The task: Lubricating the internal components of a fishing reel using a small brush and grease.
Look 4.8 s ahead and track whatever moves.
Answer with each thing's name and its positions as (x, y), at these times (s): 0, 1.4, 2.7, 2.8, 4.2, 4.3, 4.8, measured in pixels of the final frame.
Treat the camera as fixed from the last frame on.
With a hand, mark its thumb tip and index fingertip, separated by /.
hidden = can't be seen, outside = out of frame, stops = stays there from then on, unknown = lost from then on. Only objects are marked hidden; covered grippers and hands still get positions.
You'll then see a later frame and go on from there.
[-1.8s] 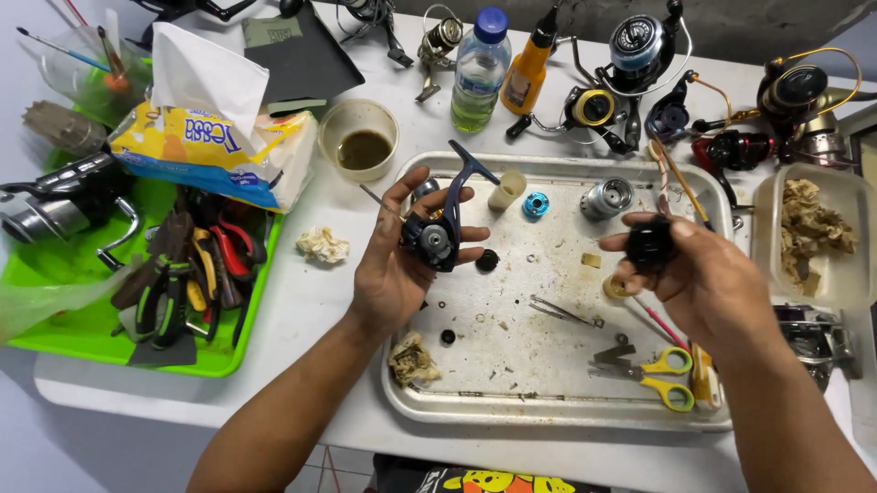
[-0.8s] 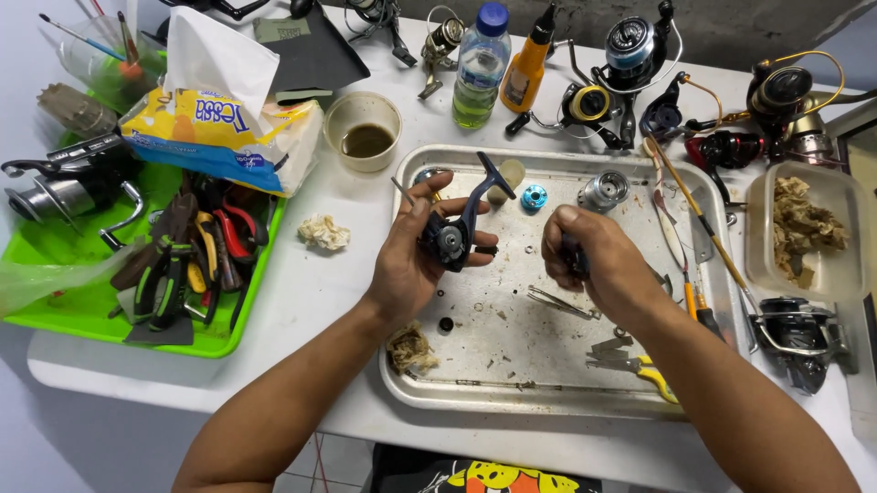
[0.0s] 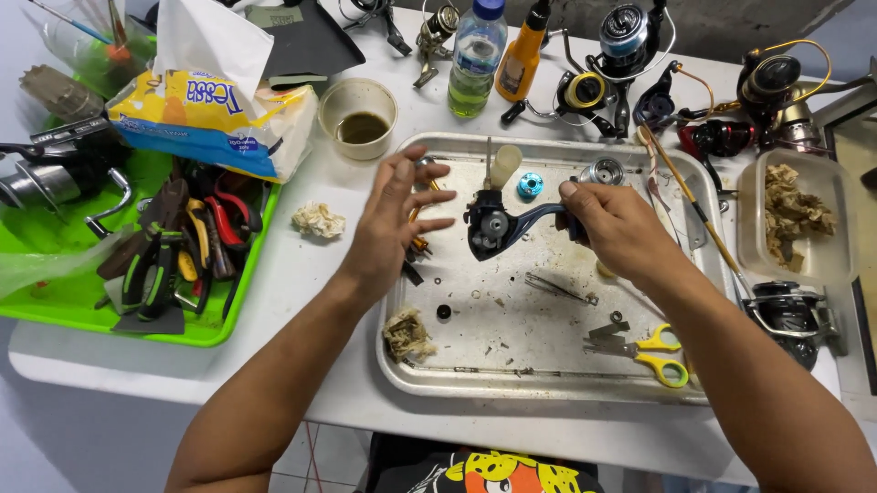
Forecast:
dark blue reel body: (499, 227) (463, 254) stops
black reel side cover: (573, 226) hidden (601, 330) (601, 326) (605, 273) (578, 288) (548, 335)
crumpled brown-stained tissue: (407, 337) (407, 337) (556, 313) (547, 298) (420, 295) (417, 293) (406, 287)
left hand: (402, 164)/(424, 150) (464, 235)/(458, 210) (552, 307)/(551, 312) (538, 302)/(540, 305) (464, 261)/(455, 231) (511, 297)/(504, 252) (541, 355)/(550, 306)
right hand: (568, 185)/(565, 236) (513, 229)/(535, 263) (561, 325)/(567, 338) (604, 292)/(587, 295) (639, 270)/(609, 235) (609, 288)/(583, 248) (577, 335)/(552, 263)

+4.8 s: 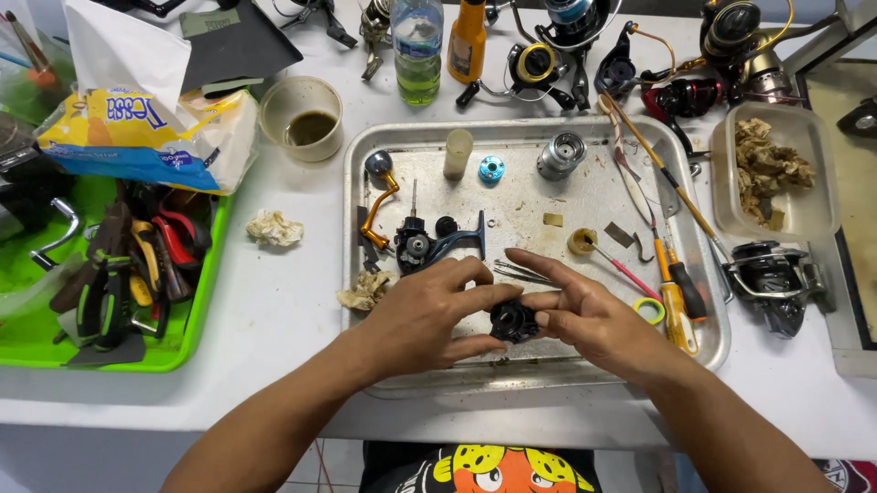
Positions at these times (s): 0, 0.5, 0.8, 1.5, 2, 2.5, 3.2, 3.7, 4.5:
black reel side cover: (513, 322) (493, 281) (502, 287) (505, 290) (468, 314) (457, 292) (449, 300) (464, 305) (490, 295)
small metal ball bearing: (591, 294) (591, 294) (587, 297) (576, 306) (503, 306) (460, 263) (455, 265) hidden hidden
left hand: (505, 344)/(512, 292) (491, 316)/(489, 257) (497, 322)/(497, 266) (500, 319)/(501, 272) (495, 316)/(496, 304) (475, 284)/(469, 280) (472, 284)/(470, 283) (489, 299)/(487, 289) (476, 309)/(498, 250)
right hand: (543, 319)/(512, 247) (607, 295)/(607, 282) (589, 297)/(602, 285) (581, 319)/(575, 304) (507, 316)/(506, 298) (496, 338)/(490, 249) (504, 337)/(498, 258) (490, 295)/(483, 287) (487, 296)/(482, 280)

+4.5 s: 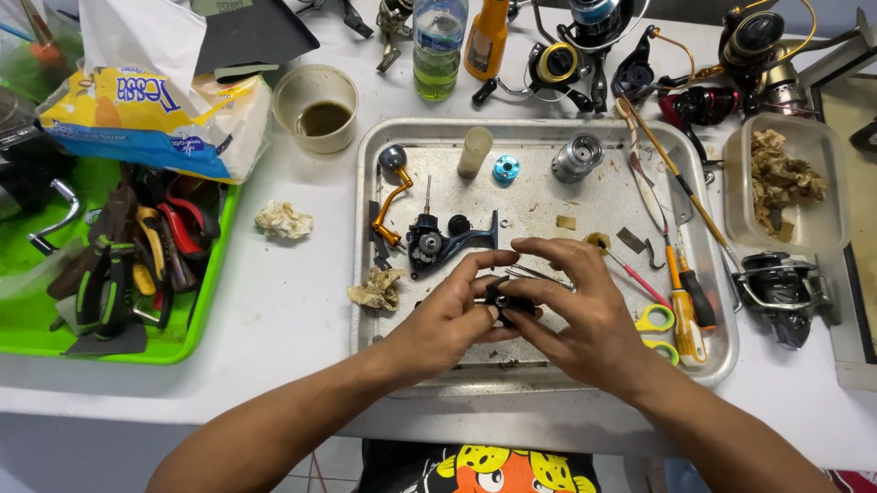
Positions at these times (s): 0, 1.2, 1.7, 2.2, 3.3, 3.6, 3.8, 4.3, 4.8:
black reel side cover: (508, 301) (480, 268) (534, 340) (541, 351) stops
small metal ball bearing: hidden (564, 279) (577, 276) (574, 287) (543, 311) (541, 316) (525, 302) (474, 265) (481, 274)
small pink-handled brush: (641, 281) (641, 281) (641, 281) (641, 281) (641, 281) (641, 281) (639, 278) (635, 274) (648, 225)
left hand: (493, 315)/(517, 256) (470, 280)/(487, 235) (531, 337)/(538, 316) (556, 311)/(544, 313) (536, 317)/(540, 302) (533, 325)/(542, 311) (527, 309)/(534, 299) (471, 269)/(482, 267) (474, 281)/(486, 274)
right hand: (506, 303)/(503, 287) (570, 282)/(569, 277) (583, 282)/(584, 275) (573, 295)/(579, 298) (544, 317)/(546, 301) (544, 320)/(543, 299) (585, 288)/(588, 248) (622, 291)/(641, 279) (649, 246)/(653, 205)

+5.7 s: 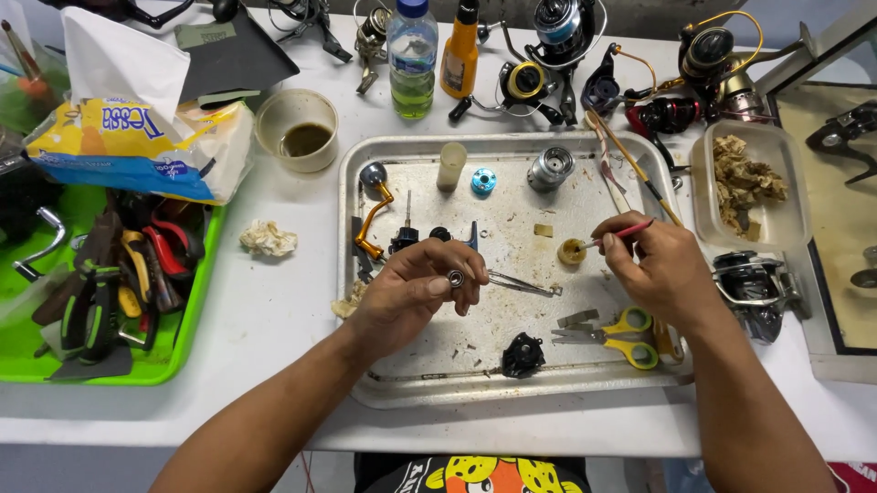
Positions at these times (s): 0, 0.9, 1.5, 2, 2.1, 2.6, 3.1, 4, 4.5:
small metal ball bearing: (455, 278) (461, 280) (464, 286) (469, 291) stops
small pink-handled brush: (623, 233) (627, 235) (573, 281) (565, 280) (563, 281) (564, 294) (555, 307) (556, 318) (634, 198)
left hand: (448, 286)/(460, 279) (453, 286)/(472, 279) (455, 293)/(479, 287) (459, 296)/(479, 293) (458, 297)/(478, 294) (459, 298)/(476, 294) (462, 302)/(477, 290) (464, 306)/(476, 297) (459, 305)/(476, 299)
right hand: (604, 242)/(597, 236) (607, 240)/(602, 234) (570, 293)/(549, 281) (560, 293)/(542, 285) (559, 295)/(538, 285) (554, 305)/(537, 298) (551, 309)/(531, 304) (562, 330)/(533, 325) (625, 205)/(613, 194)

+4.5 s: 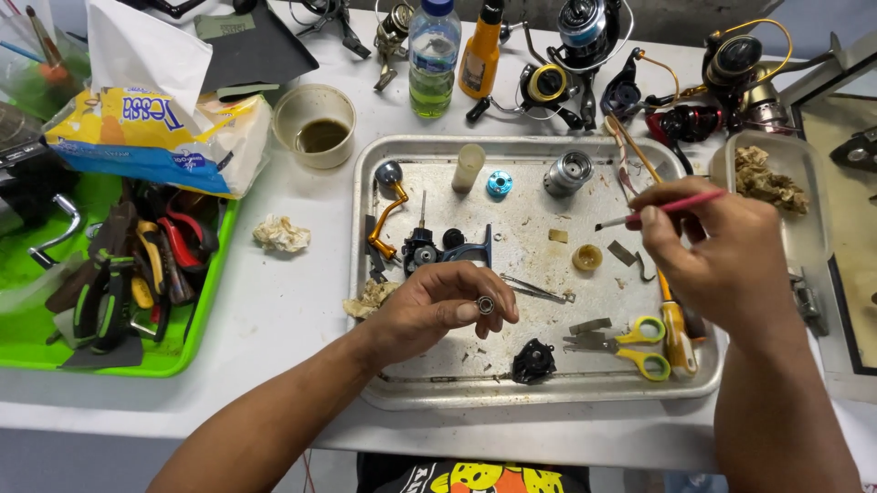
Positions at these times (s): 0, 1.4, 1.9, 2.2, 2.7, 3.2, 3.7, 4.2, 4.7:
small pink-handled brush: (660, 210) (621, 227) (668, 218) (617, 312) (599, 312) (599, 327) (594, 340) (603, 332) (599, 317)
right hand: (646, 215)/(635, 204) (604, 243)/(603, 246) (651, 222)/(641, 215) (595, 322)/(576, 299) (577, 322)/(559, 302) (567, 328)/(562, 317) (559, 338)/(552, 329) (584, 339)/(561, 329) (577, 324)/(554, 315)

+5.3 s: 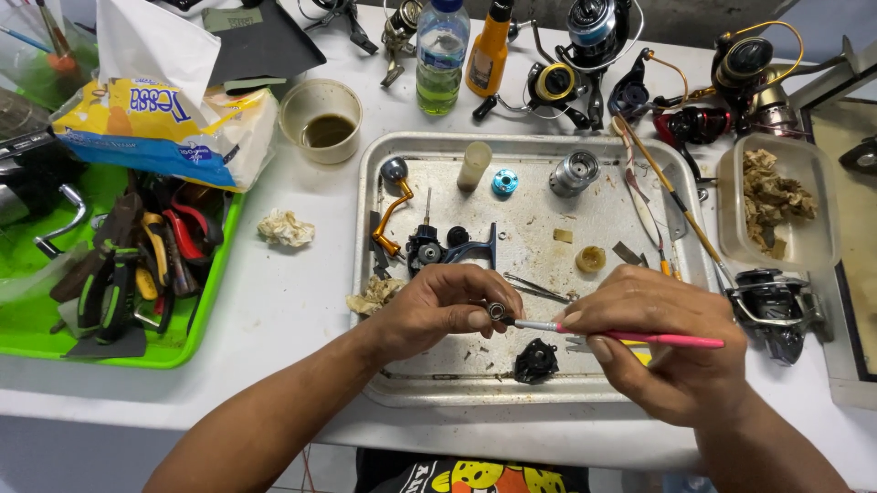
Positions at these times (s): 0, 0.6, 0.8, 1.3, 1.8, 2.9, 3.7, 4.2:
small pink-handled brush: (617, 334) (660, 224) (643, 245) (632, 247) (652, 244) (614, 322) (610, 360) (612, 351)
left hand: (488, 321)/(506, 307) (489, 313)/(506, 306) (486, 312)/(502, 304) (486, 311)/(502, 304) (487, 311)/(504, 304) (496, 324)/(512, 317) (500, 327)/(513, 320) (499, 333)/(518, 324)
right hand: (590, 335)/(573, 328) (641, 226)/(638, 221) (627, 249)/(623, 242) (617, 252)/(612, 246) (642, 247)/(635, 241) (600, 327)/(578, 311) (589, 357)/(569, 343) (596, 349)/(574, 335)

